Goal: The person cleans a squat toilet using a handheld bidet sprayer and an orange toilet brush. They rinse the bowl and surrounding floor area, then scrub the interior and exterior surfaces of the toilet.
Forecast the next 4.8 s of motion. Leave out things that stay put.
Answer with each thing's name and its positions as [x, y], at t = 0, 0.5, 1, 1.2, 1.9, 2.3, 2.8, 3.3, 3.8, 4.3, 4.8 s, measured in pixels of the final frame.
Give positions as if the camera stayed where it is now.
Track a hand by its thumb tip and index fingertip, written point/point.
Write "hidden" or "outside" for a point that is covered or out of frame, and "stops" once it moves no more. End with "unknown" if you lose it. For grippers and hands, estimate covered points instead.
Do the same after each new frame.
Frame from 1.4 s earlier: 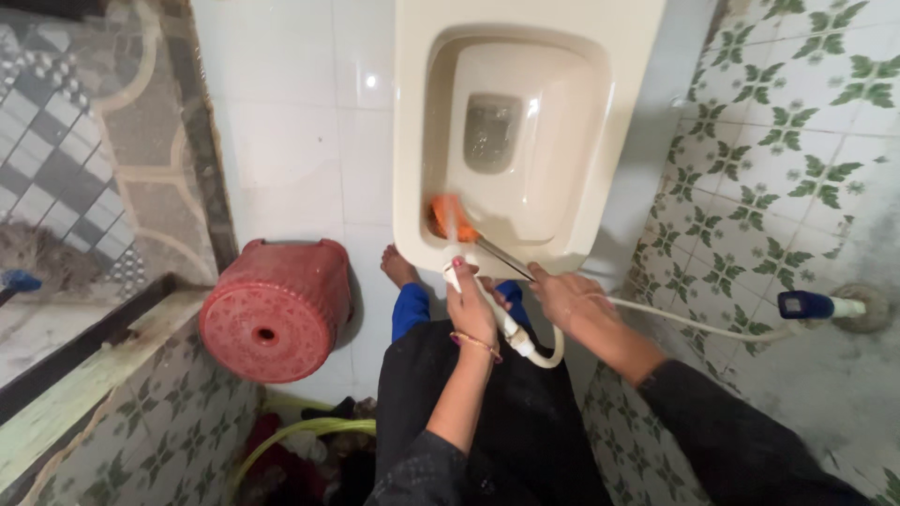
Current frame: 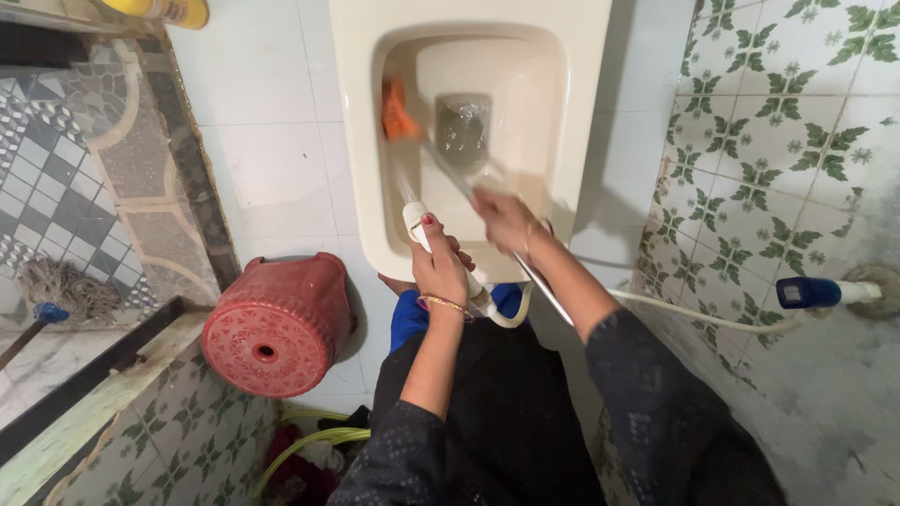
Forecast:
orange toilet brush with metal handle: [453, 176] [453, 184] [452, 174] [458, 190] [574, 231] [581, 235] [597, 235] [590, 229] [579, 228] [478, 281] [423, 157]
white handheld bidet sprayer with hose: [437, 250] [434, 222] [428, 203] [429, 186] [486, 187] [522, 197] [537, 263] [517, 300] [475, 310] [406, 317] [370, 260]
left hand: [426, 218]/[444, 227] [432, 193]/[442, 203] [431, 174]/[437, 186] [431, 159]/[439, 172] [472, 153]/[494, 161] [502, 147]/[534, 166] [518, 214]/[547, 233] [481, 257]/[515, 268] [430, 285]/[464, 282] [349, 317]/[390, 296] [311, 251]/[360, 232]
right hand: [479, 206]/[475, 196] [473, 206]/[465, 202] [473, 199]/[468, 186] [483, 219]/[475, 207] [593, 274]/[587, 257] [601, 281]/[596, 263] [614, 279]/[614, 257] [624, 284]/[638, 269] [614, 289]/[630, 277] [571, 298]/[515, 285] [477, 196]/[460, 159]

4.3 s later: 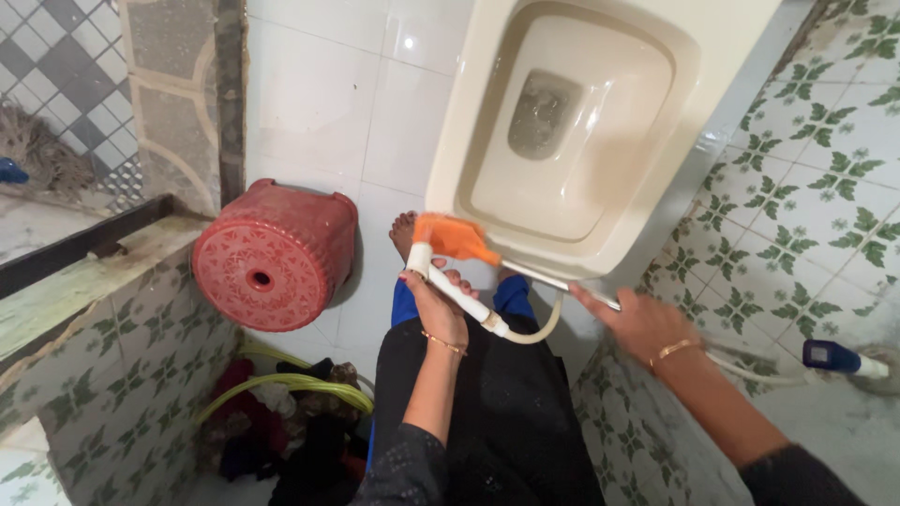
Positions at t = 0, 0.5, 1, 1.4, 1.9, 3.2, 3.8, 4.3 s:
orange toilet brush with metal handle: [534, 274] [537, 133] [539, 44] [602, 35] [754, 116] [644, 340] [513, 259] [400, 99]
white handheld bidet sprayer with hose: [456, 291] [450, 222] [436, 144] [507, 87] [669, 131] [575, 332] [440, 289] [442, 247]
left hand: [397, 275]/[443, 265] [393, 194]/[443, 190] [376, 100]/[434, 109] [467, 24]/[519, 55] [675, 67]/[683, 108] [546, 301]/[570, 307] [383, 281]/[422, 265] [387, 232]/[428, 222]
right hand: [628, 313]/[573, 287] [585, 189]/[574, 148] [570, 121]/[564, 79] [607, 114]/[617, 66] [762, 184]/[774, 149] [694, 398]/[681, 362] [586, 279]/[526, 246] [428, 110]/[419, 82]

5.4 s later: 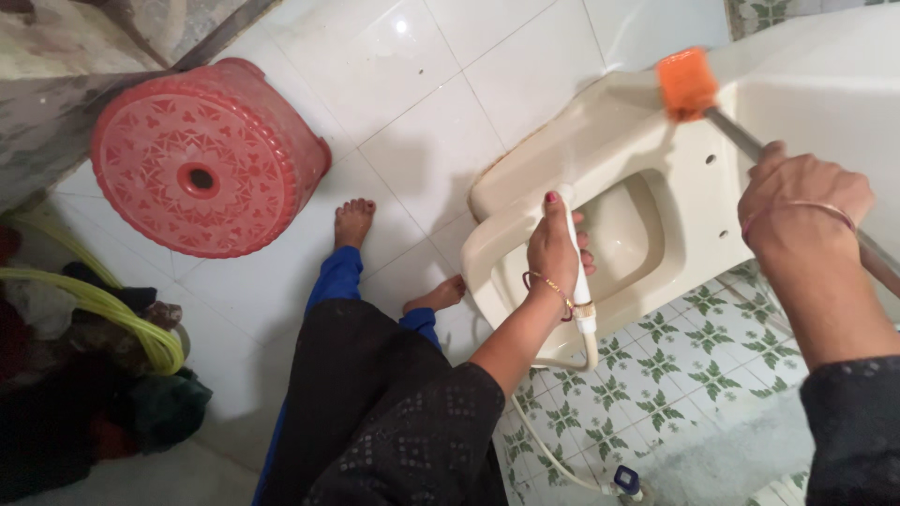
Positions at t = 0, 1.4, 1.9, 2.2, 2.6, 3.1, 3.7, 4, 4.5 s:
orange toilet brush with metal handle: [740, 138] [575, 200] [607, 201] [694, 138] [652, 165] [614, 170] [648, 137] [583, 192] [634, 155]
white handheld bidet sprayer with hose: [575, 260] [554, 273] [610, 274] [612, 263] [611, 263] [607, 263] [583, 258] [555, 260] [540, 275]
left hand: [550, 195]/[581, 220] [527, 219]/[564, 248] [588, 228]/[620, 256] [592, 223]/[623, 252] [589, 219]/[624, 248] [579, 214]/[616, 243] [548, 212]/[586, 235] [517, 216]/[552, 233] [502, 229]/[536, 247]
right hand: [758, 159]/[766, 181] [595, 200]/[602, 194] [640, 202]/[648, 200] [680, 170]/[698, 152] [670, 163]/[678, 163] [634, 179]/[636, 172] [657, 163]/[660, 162] [605, 201]/[604, 199] [644, 171]/[651, 161]

